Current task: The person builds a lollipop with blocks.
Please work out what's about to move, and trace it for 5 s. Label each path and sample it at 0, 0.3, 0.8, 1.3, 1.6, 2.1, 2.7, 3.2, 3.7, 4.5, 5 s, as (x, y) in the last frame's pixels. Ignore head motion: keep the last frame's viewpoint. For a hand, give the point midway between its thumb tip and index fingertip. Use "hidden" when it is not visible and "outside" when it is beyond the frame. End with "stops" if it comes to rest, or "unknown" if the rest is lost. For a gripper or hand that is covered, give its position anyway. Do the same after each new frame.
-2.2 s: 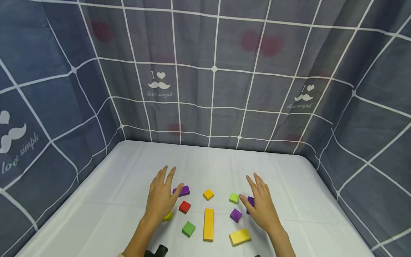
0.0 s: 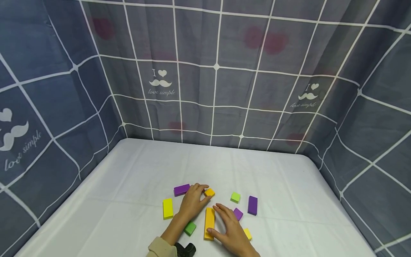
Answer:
small orange square block: (210, 193) (210, 193) (209, 193) (209, 197) (210, 200) (211, 201) (212, 202) (211, 203) stops
left hand: (209, 194) (208, 195) (208, 195) (206, 198) (207, 200) (207, 202) (207, 202) (208, 203) (208, 204) stops
right hand: (208, 220) (207, 222) (207, 225) (207, 225) (208, 225) (207, 231) stops

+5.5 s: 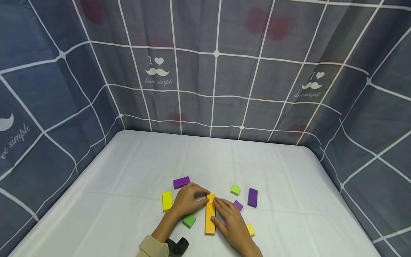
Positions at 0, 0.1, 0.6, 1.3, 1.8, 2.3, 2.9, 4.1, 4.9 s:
bright yellow rectangular block: (167, 201) (167, 201) (167, 201) (167, 201) (167, 201) (167, 201) (168, 201) (167, 203) (189, 179)
left hand: (207, 199) (207, 198) (207, 199) (203, 190) (200, 186) (169, 180) (164, 197) (161, 205) (182, 183)

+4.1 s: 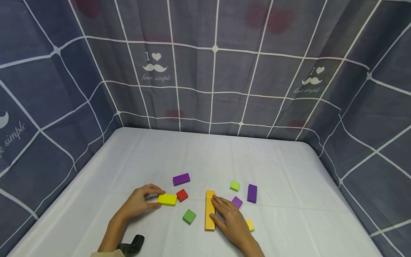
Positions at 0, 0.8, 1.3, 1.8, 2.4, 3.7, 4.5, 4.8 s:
bright yellow rectangular block: (167, 200) (189, 176) (207, 182) (209, 184) (210, 187) (209, 190) stops
left hand: (161, 202) (182, 180) (202, 183) (203, 186) (204, 188) (203, 192) stops

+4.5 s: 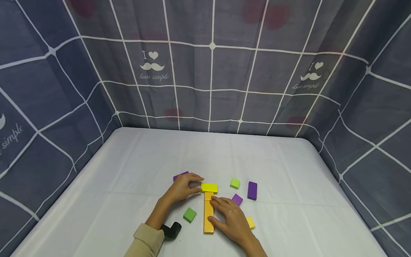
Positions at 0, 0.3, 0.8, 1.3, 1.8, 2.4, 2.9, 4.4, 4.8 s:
small red square block: (182, 194) (182, 194) (182, 194) (182, 194) (182, 194) (182, 194) (186, 187) (208, 180) (210, 180)
left hand: (201, 187) (201, 189) (200, 189) (190, 189) (183, 196) (180, 198) (183, 191) (208, 181) (209, 182)

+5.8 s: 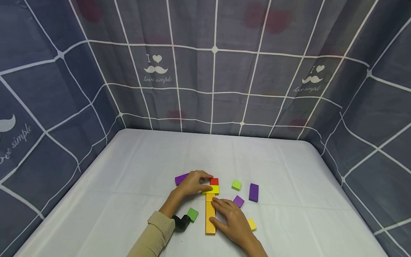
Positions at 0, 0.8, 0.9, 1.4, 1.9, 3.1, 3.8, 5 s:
small dark green square block: (193, 215) (193, 215) (193, 215) (193, 215) (192, 215) (203, 177) (204, 181) (206, 182)
left hand: (211, 185) (198, 189) (195, 192) (191, 209) (190, 217) (201, 179) (202, 182) (204, 184)

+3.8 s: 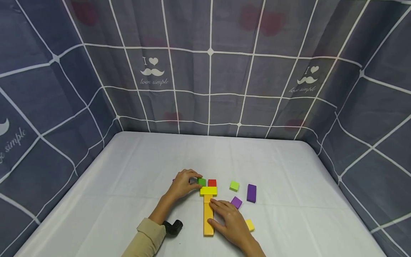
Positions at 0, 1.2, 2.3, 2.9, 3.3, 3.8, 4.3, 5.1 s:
purple rectangular block: (174, 181) (174, 181) (181, 181) (186, 186) (186, 186) (186, 186) (193, 177) (196, 180)
left hand: (200, 183) (202, 186) (176, 182) (179, 189) (182, 185) (184, 188) (192, 179) (195, 182)

